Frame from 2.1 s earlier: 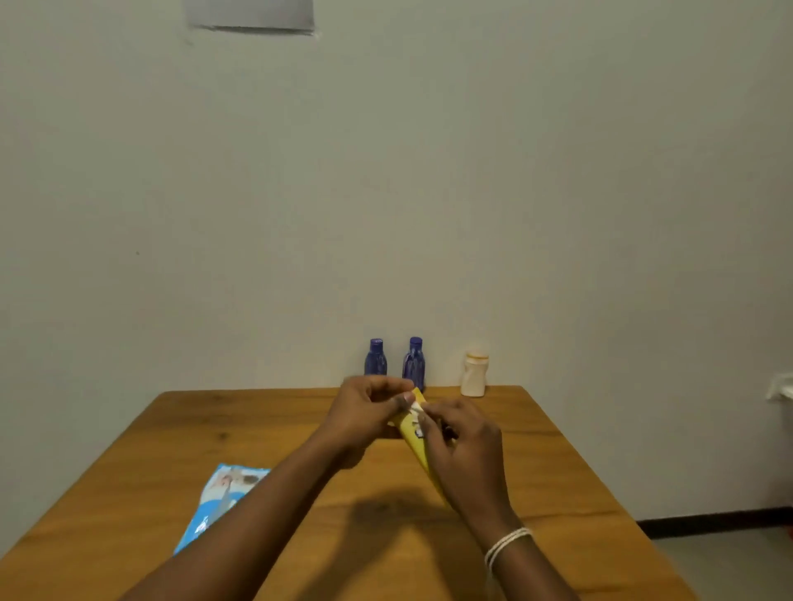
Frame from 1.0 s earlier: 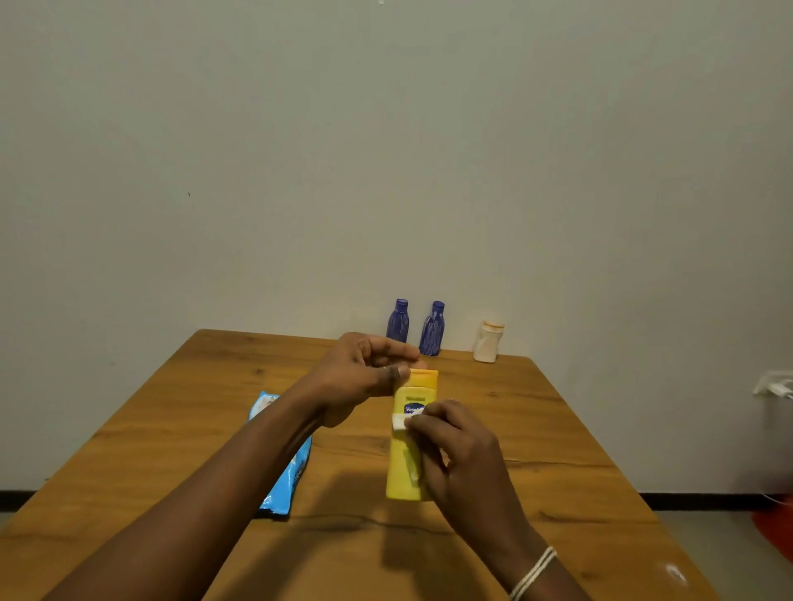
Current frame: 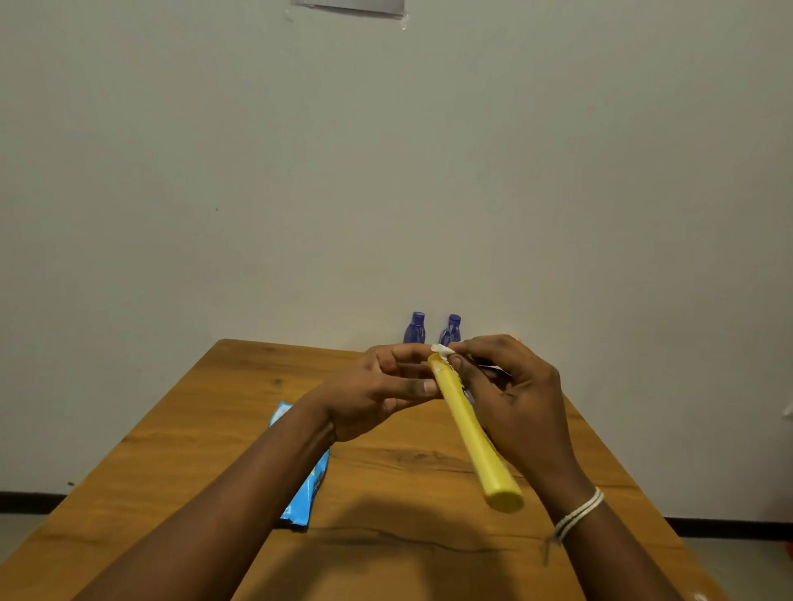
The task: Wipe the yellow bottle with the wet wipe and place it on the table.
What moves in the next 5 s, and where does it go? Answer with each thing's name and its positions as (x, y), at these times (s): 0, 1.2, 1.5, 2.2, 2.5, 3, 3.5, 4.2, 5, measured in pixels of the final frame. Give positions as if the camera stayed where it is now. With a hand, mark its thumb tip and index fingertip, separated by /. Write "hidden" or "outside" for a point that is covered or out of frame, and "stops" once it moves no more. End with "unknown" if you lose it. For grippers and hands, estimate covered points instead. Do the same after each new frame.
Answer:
yellow lotion bottle: (473, 432) (438, 386) (445, 425) (420, 381) (445, 372) (441, 361) (442, 369) (463, 407) (450, 410)
white wet wipe: (442, 352) (438, 426) (437, 382) (435, 433) (489, 404) (453, 421) (466, 425) (466, 374) (450, 376)
left hand: (434, 388)/(453, 361) (438, 329)/(431, 340) (444, 365)/(439, 373) (413, 326)/(394, 336) (418, 331)/(408, 342) (411, 320)/(402, 329) (429, 352)/(434, 311) (470, 429)/(477, 370) (448, 347)/(472, 335)
right hand: (457, 360)/(452, 344) (453, 438)/(439, 417) (445, 382)/(442, 367) (443, 431)/(438, 417) (499, 398)/(504, 391) (469, 407)/(472, 409) (477, 421)/(473, 414) (471, 369)/(469, 359) (460, 386)/(458, 367)

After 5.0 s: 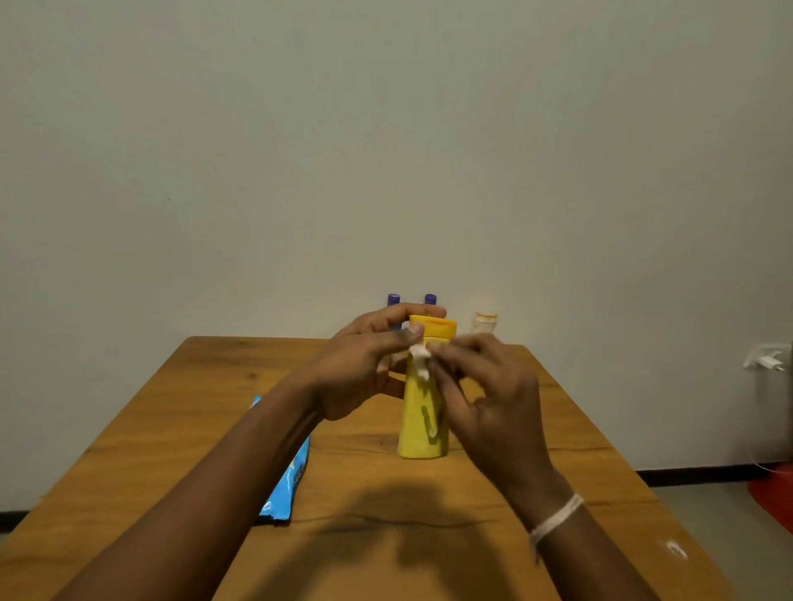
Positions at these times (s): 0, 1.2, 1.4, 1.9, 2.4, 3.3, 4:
yellow lotion bottle: (424, 392) (417, 379) (422, 369) (421, 377) (443, 331) (457, 326) (457, 324)
white wet wipe: (420, 358) (427, 339) (425, 327) (418, 358) (477, 400) (484, 396) (487, 406)
left hand: (418, 328)/(442, 314) (412, 332)/(427, 309) (408, 318)/(421, 297) (405, 318)/(425, 304) (454, 315)/(453, 300) (456, 311)/(461, 303) (450, 307)/(456, 301)
right hand: (431, 367)/(428, 347) (436, 335)/(437, 324) (437, 326)/(437, 314) (428, 368)/(426, 349) (484, 398)/(478, 392) (490, 398)/(486, 390) (493, 408)/(490, 400)

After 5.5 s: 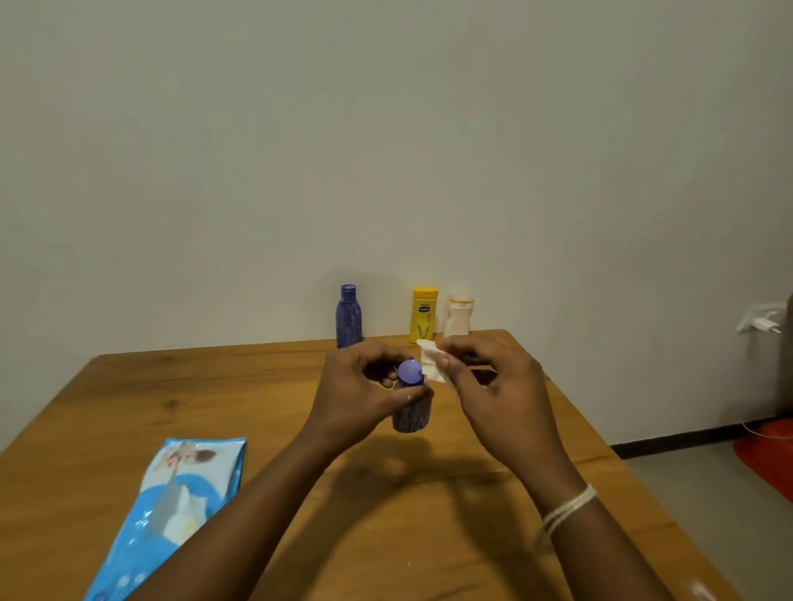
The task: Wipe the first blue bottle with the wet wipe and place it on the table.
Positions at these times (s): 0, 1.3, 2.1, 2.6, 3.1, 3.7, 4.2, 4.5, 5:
blue bottle: (411, 399) outside (299, 505) (330, 486) (310, 518) outside outside (317, 532) (346, 408)
white wet wipe: (431, 361) (287, 499) outside (343, 509) (325, 528) outside outside outside (345, 535)
left hand: (426, 388)/(415, 360) (289, 411)/(325, 436) (328, 362)/(294, 394) (362, 398)/(360, 415) (340, 429)/(333, 459) (338, 477)/(355, 419) (339, 467)/(362, 413) (318, 333)/(326, 324) (347, 252)/(338, 275)
right hand: (441, 355)/(434, 342) (311, 511)/(280, 461) outside (346, 551)/(345, 506) (344, 572)/(330, 540) (378, 591)/(373, 547) outside/(378, 552) outside (347, 560)/(355, 510)

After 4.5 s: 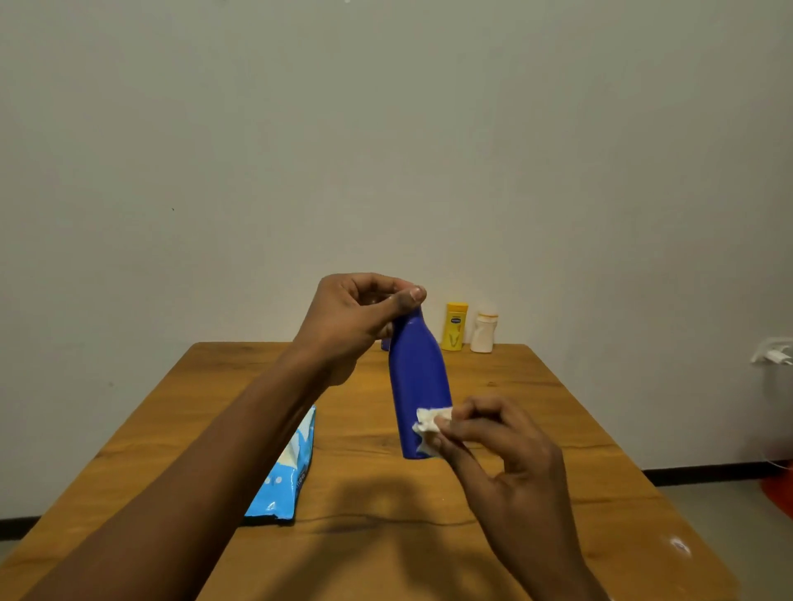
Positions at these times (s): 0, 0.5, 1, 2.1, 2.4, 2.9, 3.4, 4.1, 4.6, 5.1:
blue bottle: (419, 380) (426, 337) (426, 350) (406, 358) (424, 385) (428, 354) (440, 347) (425, 312) stops
white wet wipe: (431, 429) (428, 394) (428, 364) (418, 395) (406, 364) (456, 378) (465, 391) (460, 327) (422, 350) (461, 338)
left hand: (418, 290)/(416, 292) (429, 255)/(419, 269) (433, 268)/(399, 290) (373, 333)/(363, 342) (388, 331)/(379, 341) (434, 293)/(400, 311) (436, 297)/(445, 279) (392, 281)/(389, 285) (385, 286)/(383, 286) (388, 286)/(385, 284)
right hand: (438, 440)/(434, 421) (428, 406)/(433, 383) (420, 380)/(428, 357) (422, 408)/(418, 385) (410, 363)/(408, 353) (454, 364)/(458, 353) (474, 386)/(472, 366) (464, 342)/(476, 318) (424, 365)/(431, 342) (469, 331)/(479, 315)

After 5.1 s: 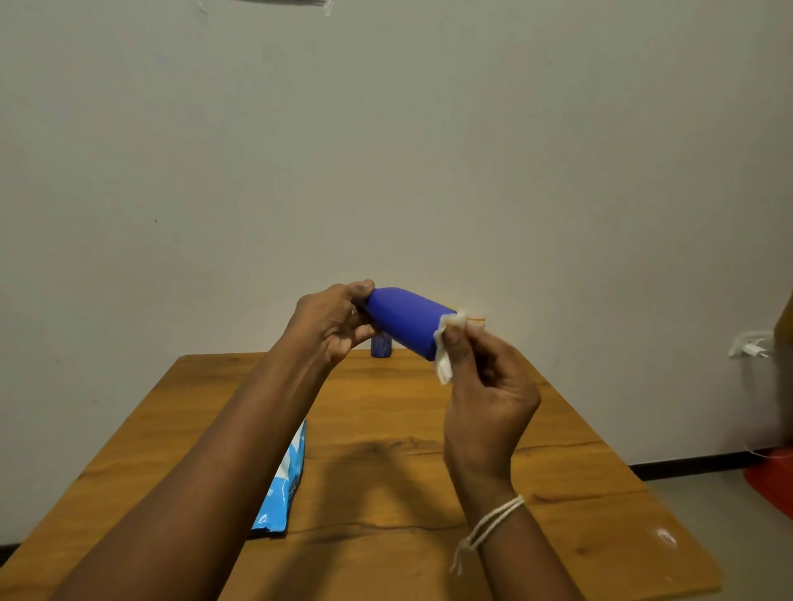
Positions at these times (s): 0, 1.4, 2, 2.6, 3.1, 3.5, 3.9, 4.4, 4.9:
blue bottle: (409, 320) (386, 336) (393, 336) (468, 365) (425, 360) (422, 360) (435, 381) (420, 393) (449, 408)
white wet wipe: (446, 343) (416, 379) (433, 338) (466, 280) (431, 385) (419, 421) (425, 348) (421, 354) (423, 358)
left hand: (374, 293)/(371, 291) (406, 274)/(430, 249) (418, 281)/(444, 238) (453, 308)/(459, 266) (454, 294)/(437, 286) (448, 303)/(419, 296) (449, 319)/(427, 316) (443, 328)/(418, 323) (445, 338)/(441, 344)
right hand: (454, 336)/(464, 319) (425, 366)/(418, 344) (441, 328)/(434, 305) (482, 276)/(472, 262) (438, 398)/(433, 366) (427, 464)/(419, 429) (429, 353)/(426, 338) (418, 336)/(421, 334) (426, 337)/(428, 332)

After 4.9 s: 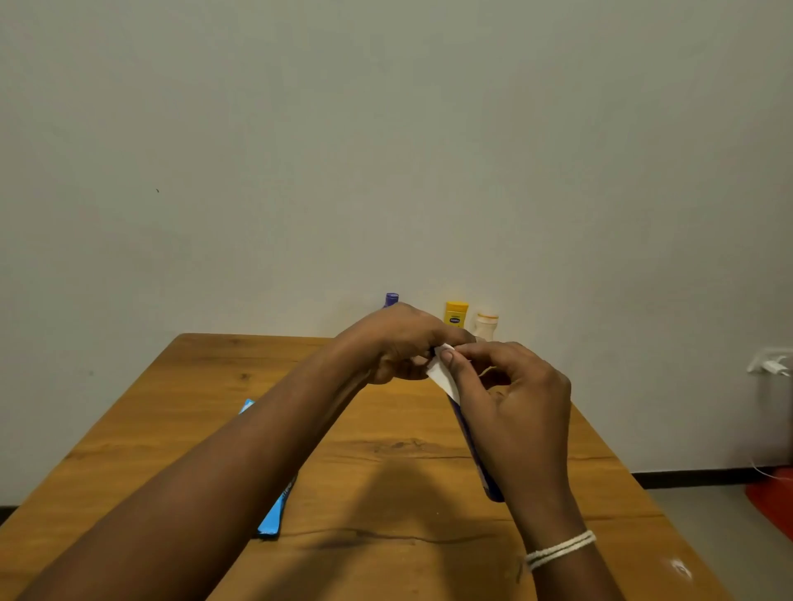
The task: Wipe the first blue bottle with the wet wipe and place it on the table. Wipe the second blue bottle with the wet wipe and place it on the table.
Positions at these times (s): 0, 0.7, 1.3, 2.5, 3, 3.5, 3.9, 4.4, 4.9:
blue bottle: (470, 434) (459, 355) (435, 309) (429, 313) (423, 309) stops
blue bottle: (392, 300) (392, 300) (392, 300) (392, 300) (424, 285) (410, 280) (382, 391) hidden hidden
white wet wipe: (442, 372) (446, 405) (456, 406) (465, 423) (464, 420) (459, 377) (400, 344) (412, 343) (400, 336)
left hand: (464, 347)/(459, 351) (449, 326)/(431, 320) (443, 307)/(440, 292) (430, 304)/(425, 290) (393, 303)/(393, 290) (405, 325)/(402, 309) (408, 367)/(407, 331) (400, 366)/(384, 299) (402, 370)/(395, 294)
right hand: (448, 349)/(450, 342) (464, 427)/(447, 401) (466, 415)/(455, 404) (470, 424)/(462, 425) (466, 418)/(460, 426) (462, 381)/(459, 364) (407, 344)/(399, 331) (423, 339)/(410, 329) (409, 333)/(400, 325)

